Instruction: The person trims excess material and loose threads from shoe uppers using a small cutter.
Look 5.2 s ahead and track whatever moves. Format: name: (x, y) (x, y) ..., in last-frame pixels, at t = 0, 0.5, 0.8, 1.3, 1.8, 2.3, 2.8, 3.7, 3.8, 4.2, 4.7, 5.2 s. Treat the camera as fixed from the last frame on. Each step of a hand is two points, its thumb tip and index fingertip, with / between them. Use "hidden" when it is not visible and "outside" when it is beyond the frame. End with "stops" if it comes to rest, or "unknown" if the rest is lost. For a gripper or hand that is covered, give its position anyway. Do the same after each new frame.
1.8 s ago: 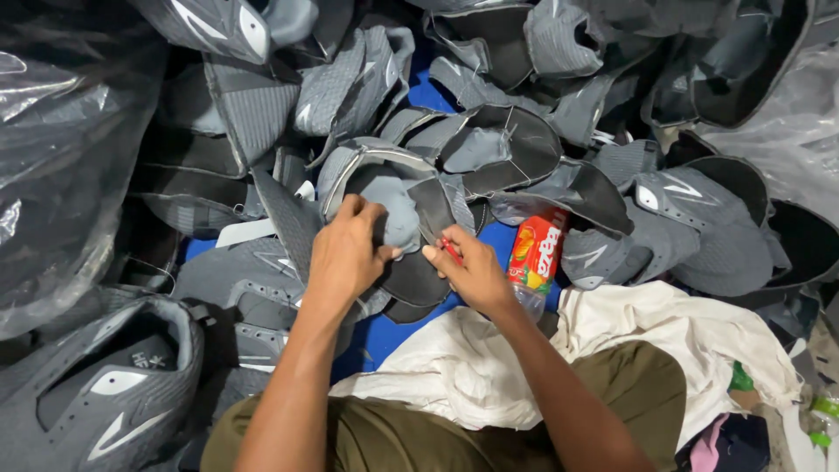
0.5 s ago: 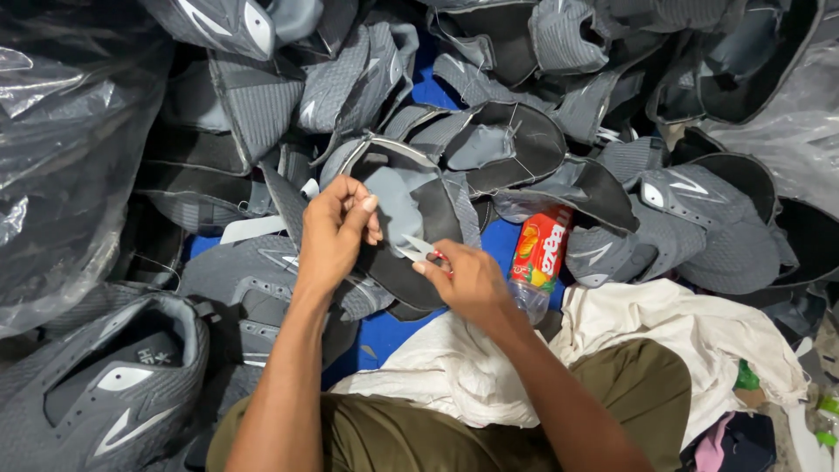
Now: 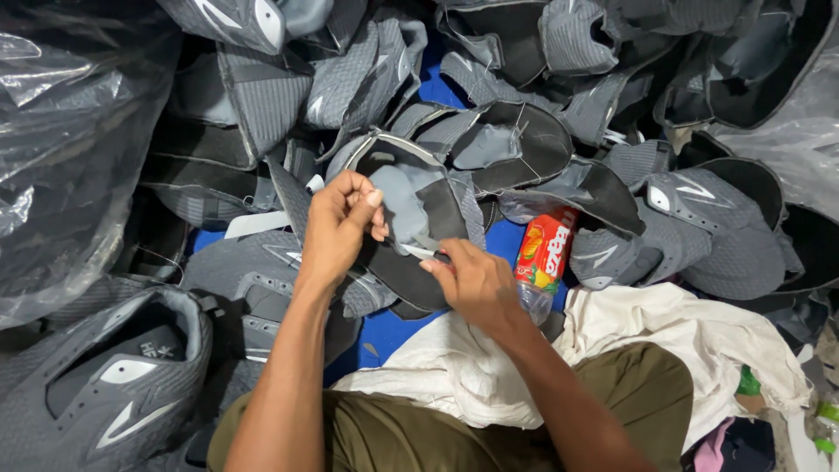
grey knit shoe upper: (408, 218) (409, 220) (400, 221) (490, 176) (487, 281) (468, 265) (472, 248) (453, 261) (452, 258) (450, 253) (442, 255) (441, 253)
red-handled thread snips: (427, 256) (420, 255) (477, 231) (577, 219) (573, 217) (559, 235) (559, 235) (518, 237) (528, 237) (511, 263) (491, 254) (501, 235)
left hand: (378, 191)/(377, 200) (371, 185)/(371, 192) (340, 172)/(339, 180) (318, 164)/(318, 174) (411, 212)/(432, 254) (451, 262)/(445, 219) (436, 234)/(427, 205) (453, 236)/(443, 232) (446, 231)/(437, 230) (442, 230)/(435, 228) (442, 231)/(433, 230) (434, 224)/(427, 229)
right hand: (424, 263)/(438, 248) (418, 261)/(433, 255) (447, 240)/(471, 230) (543, 226)/(558, 228) (530, 217)/(530, 206) (525, 236)/(523, 226) (547, 232)/(527, 229) (496, 240)/(493, 237) (516, 231)/(518, 233) (494, 267)/(504, 254) (470, 252)/(484, 254) (486, 238)/(486, 247)

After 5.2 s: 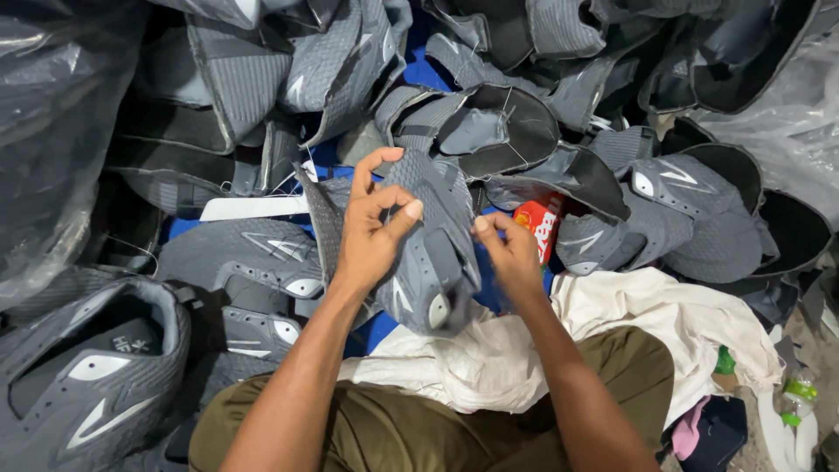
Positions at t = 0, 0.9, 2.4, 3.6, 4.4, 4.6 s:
grey knit shoe upper: (429, 241) (456, 217) (422, 174) (418, 166) stops
red-handled thread snips: (488, 223) (541, 218) (501, 226) (493, 218) (498, 213) (495, 211)
left hand: (421, 212)/(413, 217) (410, 213)/(416, 193) (402, 206)/(402, 177) stops
right hand: (473, 226)/(473, 235) (524, 211)/(531, 226) (484, 224)/(506, 228) (475, 213)/(498, 221) (480, 202)/(497, 219) (483, 201)/(501, 223)

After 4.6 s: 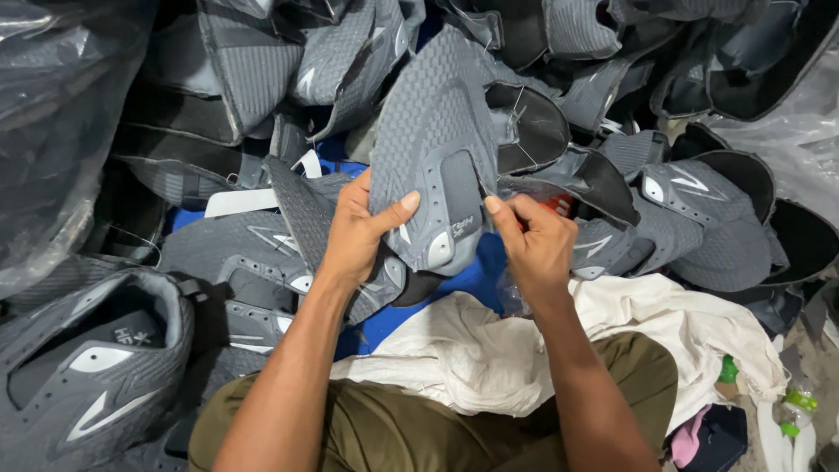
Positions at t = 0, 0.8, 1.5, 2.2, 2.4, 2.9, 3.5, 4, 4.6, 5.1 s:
grey knit shoe upper: (434, 157) (389, 146) (390, 138) (384, 139) (410, 150) (435, 205) (458, 199) (482, 191) (488, 173) (496, 168)
red-handled thread snips: (509, 210) (476, 263) (484, 269) (605, 252) (566, 238) (533, 233) (542, 240) (575, 238) (571, 234) (580, 234)
left hand: (414, 199)/(415, 170) (366, 166)/(371, 140) (366, 168)/(365, 139) (357, 166)/(361, 138) (364, 170)/(369, 139) (391, 246)/(419, 200) (406, 197)/(415, 165) (405, 190)/(431, 179) (420, 233)/(412, 160) (431, 215)/(414, 173)
right hand: (496, 199)/(513, 222) (442, 264)/(458, 228) (443, 270)/(457, 257) (567, 244)/(583, 226) (529, 244)/(536, 218) (513, 243)/(518, 255) (543, 218)/(537, 226) (546, 229)/(549, 251) (533, 236)/(547, 238) (532, 235)/(547, 236)

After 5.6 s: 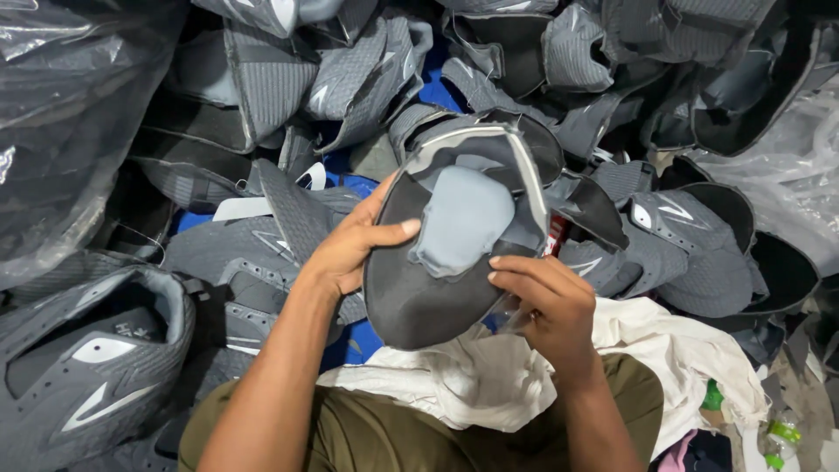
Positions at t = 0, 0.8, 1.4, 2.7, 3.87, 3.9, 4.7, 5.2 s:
grey knit shoe upper: (456, 233) (447, 208) (425, 183) (430, 182) (453, 210) (456, 214) (467, 199) (466, 199)
red-handled thread snips: (551, 249) (518, 263) (544, 257) (468, 264) (513, 260) (519, 258) (489, 209) (565, 228)
left hand: (403, 213)/(417, 176) (384, 198)/(423, 217) (414, 239)/(424, 197) (416, 240)/(422, 186) (425, 253)/(435, 194) (427, 257)/(436, 194) (439, 268)/(432, 171) (433, 260)/(423, 170)
right hand: (516, 293)/(498, 273) (488, 259)/(500, 273) (507, 249)/(510, 244) (473, 265)/(469, 267) (513, 259)/(503, 255) (509, 260)/(503, 252) (453, 195)/(460, 196) (519, 223)/(522, 228)

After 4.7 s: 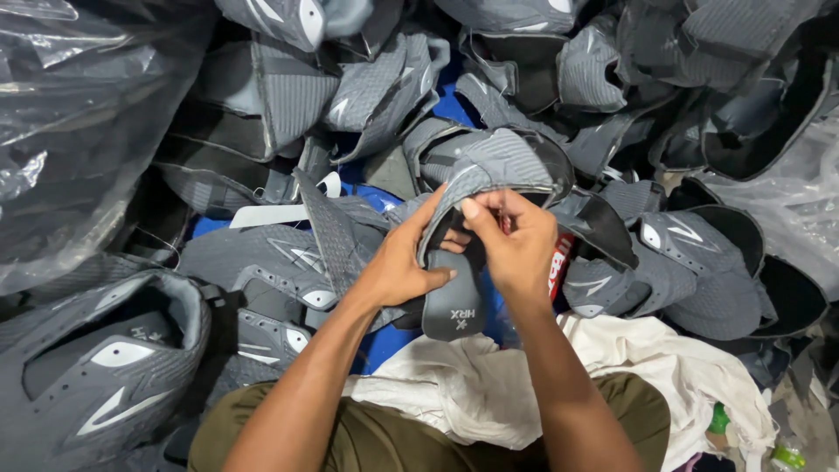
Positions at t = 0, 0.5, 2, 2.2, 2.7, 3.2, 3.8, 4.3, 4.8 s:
grey knit shoe upper: (482, 210) (481, 210) (487, 211) (488, 212) (480, 210) (486, 211) (491, 212) (472, 225) (451, 185)
red-handled thread snips: (505, 220) (582, 243) (480, 228) (479, 228) (488, 255) (507, 228) (512, 234) (482, 266) (514, 264)
left hand: (452, 277)/(448, 181) (446, 269)/(439, 180) (450, 274)/(455, 181) (450, 273)/(457, 181) (442, 268)/(447, 177) (447, 276)/(460, 179) (445, 273)/(460, 181) (443, 242)/(449, 188) (419, 238)/(425, 193)
right hand: (470, 206)/(476, 207) (537, 236)/(539, 241) (478, 227)/(483, 231) (480, 225)/(481, 234) (472, 264)/(475, 265) (500, 229)/(502, 237) (507, 231)/(514, 247) (494, 272)/(488, 304) (500, 267)/(509, 265)

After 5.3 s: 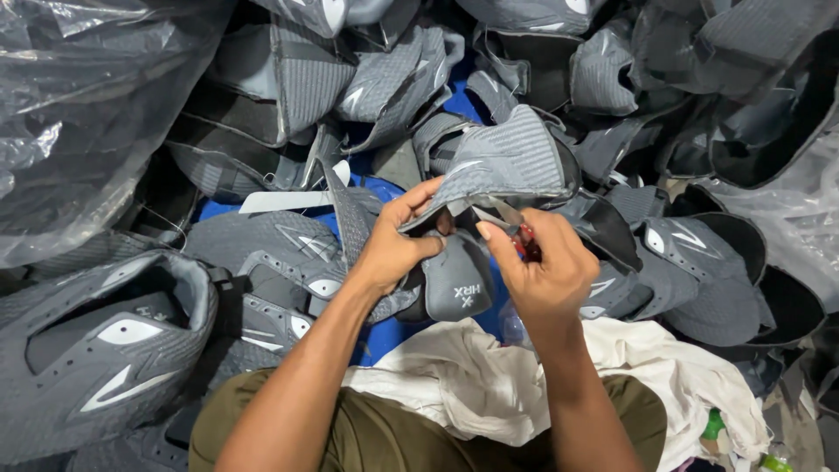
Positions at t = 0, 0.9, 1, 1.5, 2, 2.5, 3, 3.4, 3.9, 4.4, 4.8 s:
grey knit shoe upper: (485, 190) (487, 190) (489, 189) (495, 188) (494, 186) (491, 188) (517, 180) (513, 192) (473, 199) (471, 207) (486, 203)
red-handled thread snips: (516, 233) (510, 222) (512, 222) (505, 226) (512, 216) (515, 221) (591, 222) (568, 252) (513, 263) (502, 267) (517, 263)
left hand: (443, 247)/(457, 185) (445, 248)/(456, 182) (446, 249)/(457, 183) (446, 249)/(457, 184) (446, 247)/(455, 181) (447, 247)/(456, 183) (486, 277)/(459, 181) (465, 255)/(468, 194) (474, 241)/(464, 185) (425, 186)/(447, 208) (428, 196)/(459, 190)
right hand: (484, 225)/(515, 217) (486, 218)/(517, 210) (486, 217)/(518, 210) (482, 217)/(509, 210) (496, 214)/(513, 219) (503, 223)/(518, 226) (554, 206)/(566, 241) (514, 257)/(538, 261) (476, 261)/(494, 260) (466, 263)/(472, 246) (480, 260)/(483, 251)

